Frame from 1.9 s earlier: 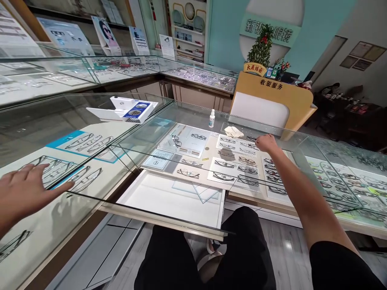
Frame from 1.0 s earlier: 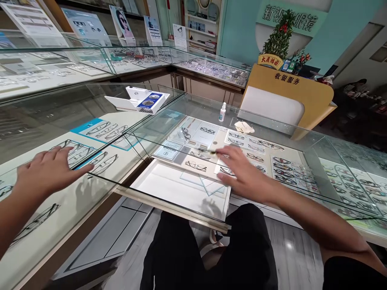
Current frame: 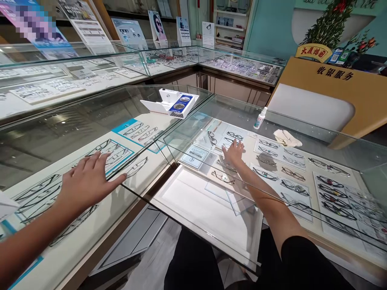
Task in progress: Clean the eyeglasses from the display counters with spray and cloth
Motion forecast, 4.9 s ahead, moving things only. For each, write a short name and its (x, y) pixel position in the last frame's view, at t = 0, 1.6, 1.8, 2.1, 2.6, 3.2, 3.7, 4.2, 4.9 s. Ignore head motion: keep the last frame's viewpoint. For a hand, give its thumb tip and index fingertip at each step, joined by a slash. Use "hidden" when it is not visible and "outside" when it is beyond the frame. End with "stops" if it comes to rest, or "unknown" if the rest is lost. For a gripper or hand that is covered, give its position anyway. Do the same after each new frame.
thin dark-framed eyeglasses: (330, 167) (330, 167) (330, 167) (330, 164) (305, 173) (230, 172) (228, 146) stops
right hand: (224, 146)/(234, 142) (229, 203)/(218, 204) (320, 176)/(311, 174) (334, 174)/(329, 170) (315, 201)/(302, 181) (230, 179)/(231, 168) (224, 150)/(228, 149) (222, 149)/(225, 150) (207, 223)/(205, 206)

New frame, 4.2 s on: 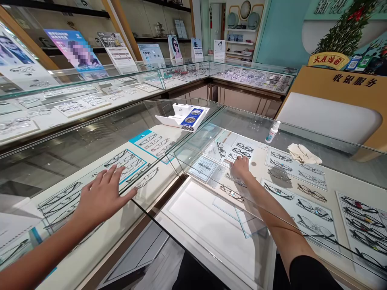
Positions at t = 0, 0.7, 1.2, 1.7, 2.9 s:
white drawer with glass front: (215, 232) (215, 232) (219, 228) (219, 216) (225, 208)
right hand: (232, 162)/(235, 162) (217, 254)/(214, 229) outside (280, 263)/(266, 233) (220, 183)/(215, 164)

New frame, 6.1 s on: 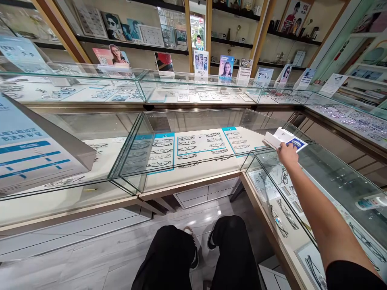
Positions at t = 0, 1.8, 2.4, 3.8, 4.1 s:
small white spray bottle: (370, 202) (381, 196) outside (181, 146) (172, 146)
cream cleaning cloth: outside outside outside (150, 152) (152, 151)
white and blue lens display box: (285, 141) (306, 163) stops
right hand: (277, 148)/(280, 145) (365, 189)/(370, 193) outside (178, 149)/(180, 146) (170, 151)/(172, 147)

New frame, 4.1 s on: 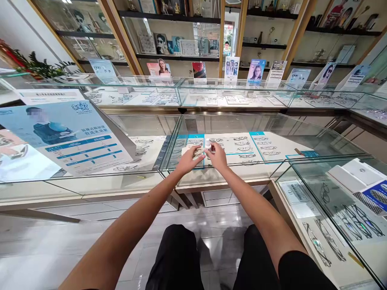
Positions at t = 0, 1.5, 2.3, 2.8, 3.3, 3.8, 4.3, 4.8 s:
small white spray bottle: (208, 147) (197, 153) (197, 152) (199, 149) (191, 142) (194, 142) stops
cream cleaning cloth: (191, 150) (191, 149) (190, 150) (191, 148) (185, 144) stops
white drawer with glass front: (221, 184) (221, 184) (221, 184) (218, 185) (215, 186) (218, 190) (219, 194) (219, 194)
left hand: (204, 156)/(202, 148) (201, 158)/(201, 155) (201, 156)/(201, 153) (204, 152)/(203, 149) (198, 146)/(193, 146) (199, 165)/(192, 149) (200, 173)/(193, 160) (196, 173)/(186, 159)

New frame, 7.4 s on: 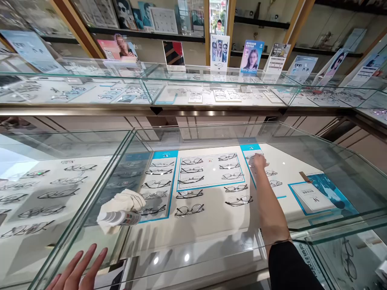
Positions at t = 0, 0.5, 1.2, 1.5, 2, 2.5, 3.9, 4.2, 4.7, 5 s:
thin metal-framed eyeglasses: (256, 158) (239, 181) (175, 269) outside hidden (217, 171) (227, 156) stops

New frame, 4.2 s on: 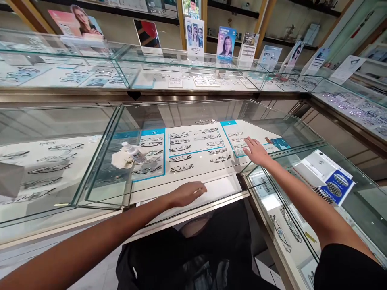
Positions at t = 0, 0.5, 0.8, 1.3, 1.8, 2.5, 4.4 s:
light wire-framed eyeglasses: (213, 143) (213, 143) (213, 143) (213, 143) (216, 141) (220, 144) (201, 131)
left hand: (202, 193)/(204, 198) (222, 157)/(224, 158) (226, 142)/(226, 145) (227, 137)/(227, 138) (228, 137)/(230, 139) (219, 149)/(220, 151) (200, 131)/(199, 133)

